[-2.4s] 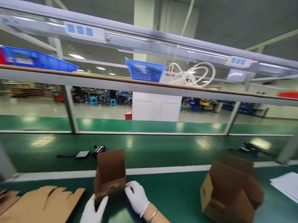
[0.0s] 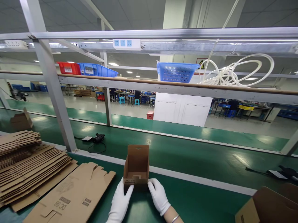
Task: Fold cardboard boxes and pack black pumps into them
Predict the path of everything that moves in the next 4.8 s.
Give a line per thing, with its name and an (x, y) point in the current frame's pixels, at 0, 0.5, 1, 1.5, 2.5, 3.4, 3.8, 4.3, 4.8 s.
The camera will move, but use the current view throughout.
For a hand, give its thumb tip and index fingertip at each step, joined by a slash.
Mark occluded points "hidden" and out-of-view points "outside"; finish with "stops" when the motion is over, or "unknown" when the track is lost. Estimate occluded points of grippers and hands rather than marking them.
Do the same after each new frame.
black pump with cable and adapter: (289, 173) (289, 173) (289, 173) (289, 173) (245, 161) (238, 166) (217, 173) (197, 163) (148, 198)
right hand: (149, 180)/(147, 184) (148, 181)/(146, 184) (147, 184)/(143, 178) (155, 175)/(153, 169) (201, 158)/(204, 157) (185, 185)/(181, 179) outside (192, 166)/(194, 168) (171, 210)/(172, 222)

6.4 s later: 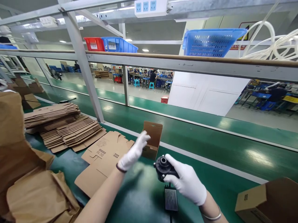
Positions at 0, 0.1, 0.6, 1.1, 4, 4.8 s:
brown cardboard box: (152, 141) (152, 141) (161, 154) (166, 154) (167, 154) (170, 130)
black pump with cable and adapter: (165, 168) (167, 162) (158, 144) hidden hidden hidden
brown cardboard box: (105, 162) (105, 162) (105, 162) (105, 162) (105, 162) (110, 154)
left hand: (145, 156)/(145, 131) (143, 145)/(139, 125) (156, 160)/(150, 133) (162, 163)/(156, 136) unknown
right hand: (164, 176)/(162, 154) (167, 167)/(165, 148) (160, 147)/(156, 141) (154, 158)/(156, 155) (165, 156)/(162, 152) (171, 139)/(167, 134)

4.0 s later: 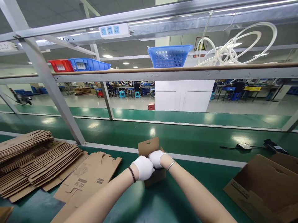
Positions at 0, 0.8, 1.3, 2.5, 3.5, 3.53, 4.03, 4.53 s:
brown cardboard box: (153, 165) (152, 138) (84, 126) stops
brown cardboard box: (88, 183) (92, 182) (107, 177) (145, 184) (144, 177) (144, 177) (143, 175) (145, 175)
right hand: (155, 166)/(152, 163) (159, 147)/(155, 142) (139, 149)/(149, 136) (167, 151)/(161, 145) (159, 169)/(156, 172) (159, 168)/(155, 169) (159, 164)/(153, 160) (159, 164)/(159, 172)

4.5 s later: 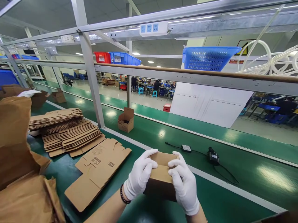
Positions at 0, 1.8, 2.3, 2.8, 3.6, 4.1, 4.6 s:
brown cardboard box: (162, 175) (147, 153) (144, 155) (145, 153) (154, 171) (147, 164) (147, 164)
left hand: (152, 162)/(156, 169) (125, 143)/(127, 139) (120, 144)/(121, 139) (123, 146)/(129, 142) (148, 157)/(144, 145) unknown
right hand: (172, 168)/(170, 176) (176, 158)/(175, 149) (176, 167)/(174, 162) (181, 157)/(182, 149) (170, 161)/(171, 149) (177, 160)/(177, 152) (180, 161)/(179, 152)

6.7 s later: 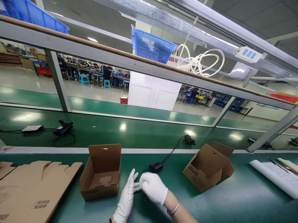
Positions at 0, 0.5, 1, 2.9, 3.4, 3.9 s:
brown cardboard box: (101, 175) (101, 175) (101, 175) (101, 175) (113, 175) (121, 175)
black pump with cable and adapter: (189, 140) (186, 143) (176, 140) (130, 172) (109, 173) (125, 168)
left hand: (132, 176)/(135, 170) (141, 219)/(148, 200) (146, 196)/(147, 187) (89, 190)/(66, 155) unknown
right hand: (142, 184)/(139, 190) (162, 148)/(164, 145) (176, 134)/(175, 132) (134, 168)/(133, 148) (120, 167)/(110, 155) (124, 166)/(116, 161)

